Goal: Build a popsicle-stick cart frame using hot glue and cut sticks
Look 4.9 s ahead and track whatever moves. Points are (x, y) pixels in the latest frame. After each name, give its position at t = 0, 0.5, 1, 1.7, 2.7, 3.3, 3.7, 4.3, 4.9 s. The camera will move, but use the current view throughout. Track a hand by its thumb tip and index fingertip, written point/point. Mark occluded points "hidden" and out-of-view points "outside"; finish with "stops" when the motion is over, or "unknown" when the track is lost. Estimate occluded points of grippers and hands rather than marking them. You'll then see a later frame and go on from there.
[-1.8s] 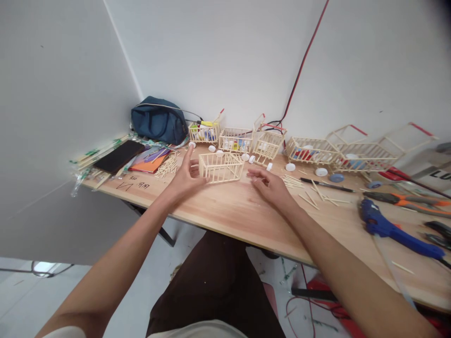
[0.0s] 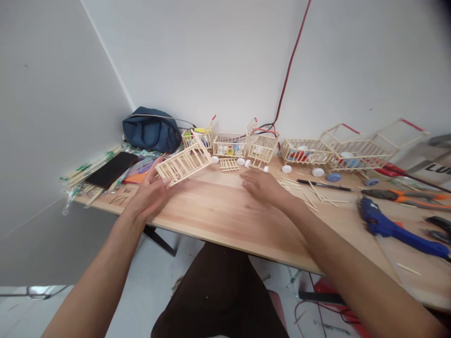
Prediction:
wooden stick cart frame: (185, 163) (175, 164) (169, 164) (156, 165) (148, 169) (148, 170) (146, 170) (176, 168) (222, 175)
left hand: (171, 178)/(164, 155) (163, 180)/(153, 155) (158, 182)/(149, 159) (145, 184)/(141, 164) (138, 190)/(133, 168) (138, 191)/(134, 171) (137, 191)/(132, 169) (163, 187)/(162, 166) (206, 190)/(198, 162)
right hand: (246, 180)/(242, 178) (239, 183)/(237, 185) (242, 179)/(238, 178) (242, 179)/(241, 184) (243, 180)/(240, 185) (240, 182)/(237, 185) (243, 184)/(241, 189) (281, 167)/(285, 180) (263, 187)/(253, 186)

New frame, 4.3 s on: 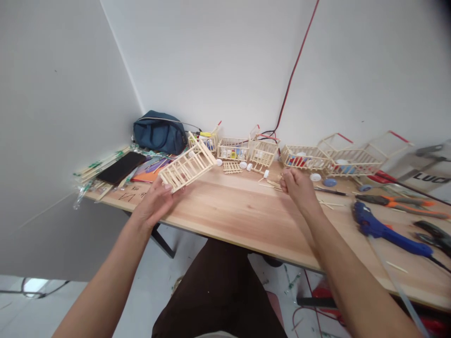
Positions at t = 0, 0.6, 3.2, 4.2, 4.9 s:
wooden stick cart frame: (187, 166) (226, 174) (245, 196) stops
left hand: (174, 184)/(174, 165) (213, 187)/(205, 163) (220, 206)/(220, 169) (243, 254)/(251, 239) (209, 229)/(203, 250)
right hand: (282, 170)/(285, 182) (265, 187)/(255, 187) unknown

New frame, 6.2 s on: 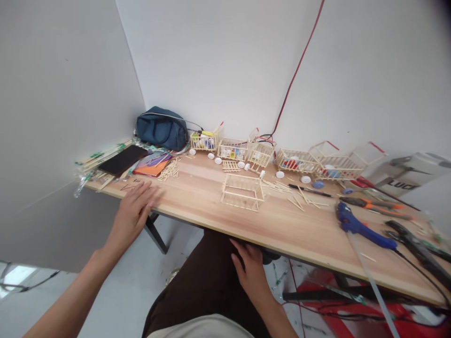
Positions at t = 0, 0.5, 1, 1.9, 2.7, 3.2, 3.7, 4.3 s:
wooden stick cart frame: (242, 192) (242, 192) (242, 192) (252, 189) (253, 203) (251, 196) stops
left hand: (155, 204)/(161, 189) (191, 201)/(193, 189) (220, 200)/(218, 178) (225, 201)/(228, 197) (225, 208)/(231, 205) (246, 179)/(252, 176) (244, 178)/(248, 176) (244, 178)/(247, 178)
right hand: (233, 254)/(229, 240) (269, 239)/(254, 249) (270, 210)/(267, 204) (275, 209)/(275, 208) (279, 207)/(273, 208) (273, 192)/(266, 193) (268, 189)/(262, 191) (268, 189)/(264, 195)

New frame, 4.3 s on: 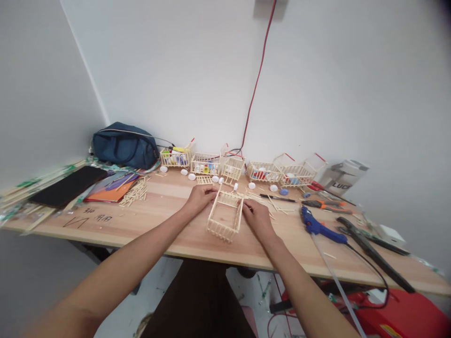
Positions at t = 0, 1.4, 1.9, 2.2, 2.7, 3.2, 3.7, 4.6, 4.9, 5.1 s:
left hand: (219, 195)/(221, 194) (191, 168)/(192, 179) (192, 171)/(184, 182) (192, 175)/(185, 179) (181, 168)/(183, 169) (178, 164)/(183, 172) (182, 166)/(186, 175) (198, 189)/(200, 189) (197, 190)/(200, 189) (200, 191)/(202, 183)
right hand: (242, 203)/(239, 209) (272, 194)/(261, 197) (273, 195)/(261, 200) (272, 195)/(262, 200) (270, 195)/(263, 208) (274, 194)/(264, 200) (275, 194)/(265, 201) (271, 194)/(262, 201) stops

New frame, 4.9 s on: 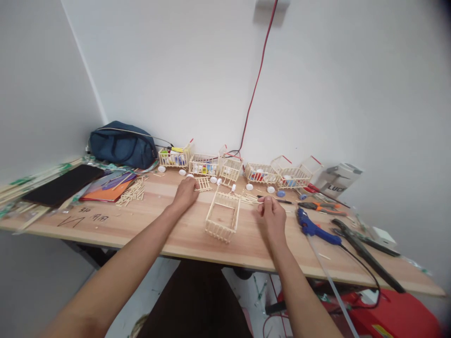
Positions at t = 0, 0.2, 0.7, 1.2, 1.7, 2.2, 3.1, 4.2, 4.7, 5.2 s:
left hand: (195, 191)/(198, 189) (198, 192)/(200, 183) (200, 191)/(201, 180) (198, 190)/(202, 182) (199, 188)/(199, 188) (200, 191)/(202, 186) (192, 189)/(196, 190) (190, 191)/(195, 192) (160, 180)/(162, 182) (219, 191)/(217, 194)
right hand: (268, 196)/(259, 202) (267, 196)/(259, 203) (266, 196)/(259, 202) (266, 196)/(259, 202) (267, 196)/(259, 202) (269, 195)/(260, 202) (276, 196)/(265, 200) (271, 196)/(262, 201) (260, 196)/(254, 199) (239, 194)/(240, 201)

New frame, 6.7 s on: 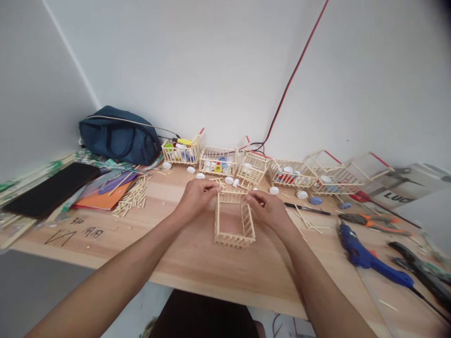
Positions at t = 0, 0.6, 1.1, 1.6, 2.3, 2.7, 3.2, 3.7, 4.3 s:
wooden stick cart frame: (234, 218) (233, 219) (231, 217) (230, 217) (235, 208) (251, 198) (235, 209) (233, 219) (236, 220)
left hand: (220, 189)/(220, 192) (220, 188)/(218, 195) (221, 188)/(218, 195) (221, 189)/(220, 195) (214, 172)/(219, 174) (215, 172)/(229, 172) (222, 182)/(230, 180) (229, 186)/(233, 188) (217, 174)/(230, 188)
right hand: (248, 197)/(245, 200) (248, 198)/(245, 201) (244, 243)/(239, 227) (231, 242)/(230, 237) (254, 219)/(249, 217) (277, 210)/(271, 209) (252, 236)/(241, 234) (245, 252)/(244, 267) (283, 183)/(276, 197)

